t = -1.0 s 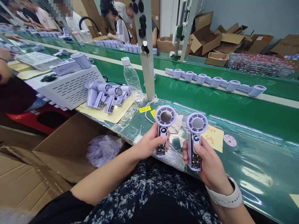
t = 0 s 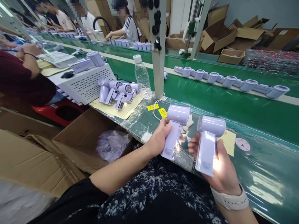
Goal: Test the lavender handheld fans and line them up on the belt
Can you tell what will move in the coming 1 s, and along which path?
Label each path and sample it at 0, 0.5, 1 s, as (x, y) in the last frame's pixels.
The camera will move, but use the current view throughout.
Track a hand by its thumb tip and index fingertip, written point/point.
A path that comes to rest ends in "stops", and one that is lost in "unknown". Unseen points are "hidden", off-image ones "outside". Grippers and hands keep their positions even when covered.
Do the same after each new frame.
lavender handheld fan: (175, 128) (187, 134) (188, 133)
lavender handheld fan: (209, 141) (220, 146) (228, 148)
left hand: (175, 125)/(174, 125) (190, 146)/(185, 128) (188, 138)/(194, 130)
right hand: (217, 137)/(198, 137) (227, 146)/(211, 143) (247, 143)/(220, 142)

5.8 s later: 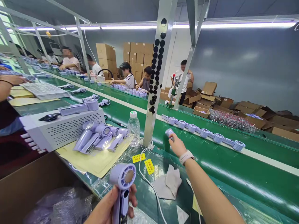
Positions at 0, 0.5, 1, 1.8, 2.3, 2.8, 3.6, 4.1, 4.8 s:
lavender handheld fan: (122, 192) (149, 174) (150, 194) (143, 199) (142, 209) outside (165, 201) (167, 203) (164, 198)
lavender handheld fan: (170, 134) (162, 172) (164, 184) (160, 190) (163, 191) (197, 195) outside outside outside
white charging cable: (154, 192) outside outside outside outside outside stops
left hand: (122, 182)/(135, 185) (142, 166)/(154, 168) (133, 185)/(156, 192) (126, 186)/(152, 196) (122, 213)/(160, 208) outside/(178, 202) outside/(173, 198) outside/(172, 202) outside/(169, 196)
right hand: (167, 138)/(168, 138) (189, 184)/(194, 196) outside outside outside outside/(182, 199) outside outside/(191, 223) outside

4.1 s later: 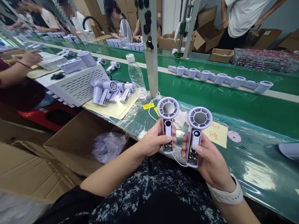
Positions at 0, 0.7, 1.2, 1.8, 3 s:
lavender handheld fan: (168, 123) (166, 122) (167, 123) (165, 123) (173, 131)
lavender handheld fan: (197, 133) (197, 135) (204, 135) (204, 135) (200, 140)
left hand: (176, 138)/(173, 124) (172, 136)/(171, 122) (174, 132)/(173, 123) (172, 132)/(171, 122) (183, 141)/(180, 129)
right hand: (193, 143)/(188, 135) (196, 144)/(187, 140) (202, 140)/(195, 139) (206, 137)/(197, 137) (204, 135)/(193, 137)

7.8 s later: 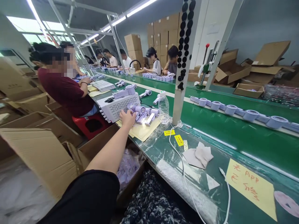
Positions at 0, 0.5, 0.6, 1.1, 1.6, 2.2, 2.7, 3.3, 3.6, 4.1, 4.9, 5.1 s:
lavender handheld fan: (130, 111) (132, 111) (128, 111) (140, 118) (187, 149) (179, 146) (184, 152) (185, 145) (196, 158) stops
lavender handheld fan: (138, 113) (139, 112) (136, 110) (152, 113) (205, 148) (197, 144) (200, 149) (251, 175) (253, 180) (237, 176) (233, 186) (228, 184)
white charging cable: (189, 190) (195, 206) (193, 210) (189, 218) (186, 223) (183, 216) outside (207, 216) stops
left hand: (136, 112)/(135, 112) (137, 113)/(131, 114) (136, 115)/(129, 114) (136, 120)/(150, 120) (177, 142)/(197, 156) (167, 136)/(188, 151) (171, 145)/(192, 155) (187, 146)/(193, 150) (204, 180)/(205, 159) (205, 178)/(203, 160) (201, 175)/(196, 161) (203, 172)/(197, 160)

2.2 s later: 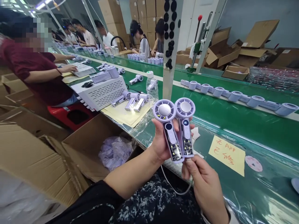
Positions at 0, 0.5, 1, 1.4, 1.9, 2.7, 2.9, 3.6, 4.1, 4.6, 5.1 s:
lavender handheld fan: (168, 128) (173, 133) (175, 126) (185, 138) (184, 137) (182, 139) (183, 138) (183, 140) (181, 158) (182, 158) (186, 150)
lavender handheld fan: (185, 124) (189, 129) (232, 148) (233, 151) (220, 150) (216, 158) (212, 157) (208, 155) (201, 160) (197, 169) (207, 157)
white charging cable: (172, 187) (180, 198) (192, 184) stops
left hand: (155, 118)/(177, 132) (159, 127)/(181, 135) (176, 127)/(182, 131) (192, 156)/(193, 138) (192, 154)/(192, 139) (189, 152)/(185, 140) (191, 150)/(186, 140) (187, 153)/(187, 145) (168, 150)/(187, 165) (174, 145)/(191, 165) (185, 146)/(194, 151)
right hand: (188, 157)/(185, 173) (197, 163)/(193, 175) (207, 162)/(211, 145) (226, 163)/(220, 150) (214, 160)/(207, 153) (211, 164)/(202, 156) (209, 162)/(202, 153) (207, 161)/(198, 159) (196, 164)/(192, 154) (206, 160)/(208, 175) (208, 166)/(202, 152)

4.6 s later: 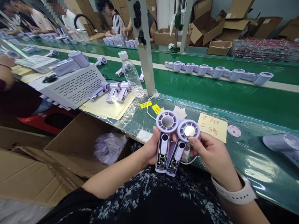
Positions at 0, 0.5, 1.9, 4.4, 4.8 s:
lavender handheld fan: (164, 138) (167, 130) (174, 132) (163, 132) (176, 151)
lavender handheld fan: (181, 145) (190, 133) (198, 134) hidden (197, 150)
left hand: (155, 127)/(175, 143) (164, 125)/(176, 130) (173, 134)/(174, 123) (175, 130)/(165, 103) (193, 146)/(181, 122)
right hand: (188, 135)/(192, 149) (190, 141)/(186, 129) (202, 128)/(195, 118) unknown

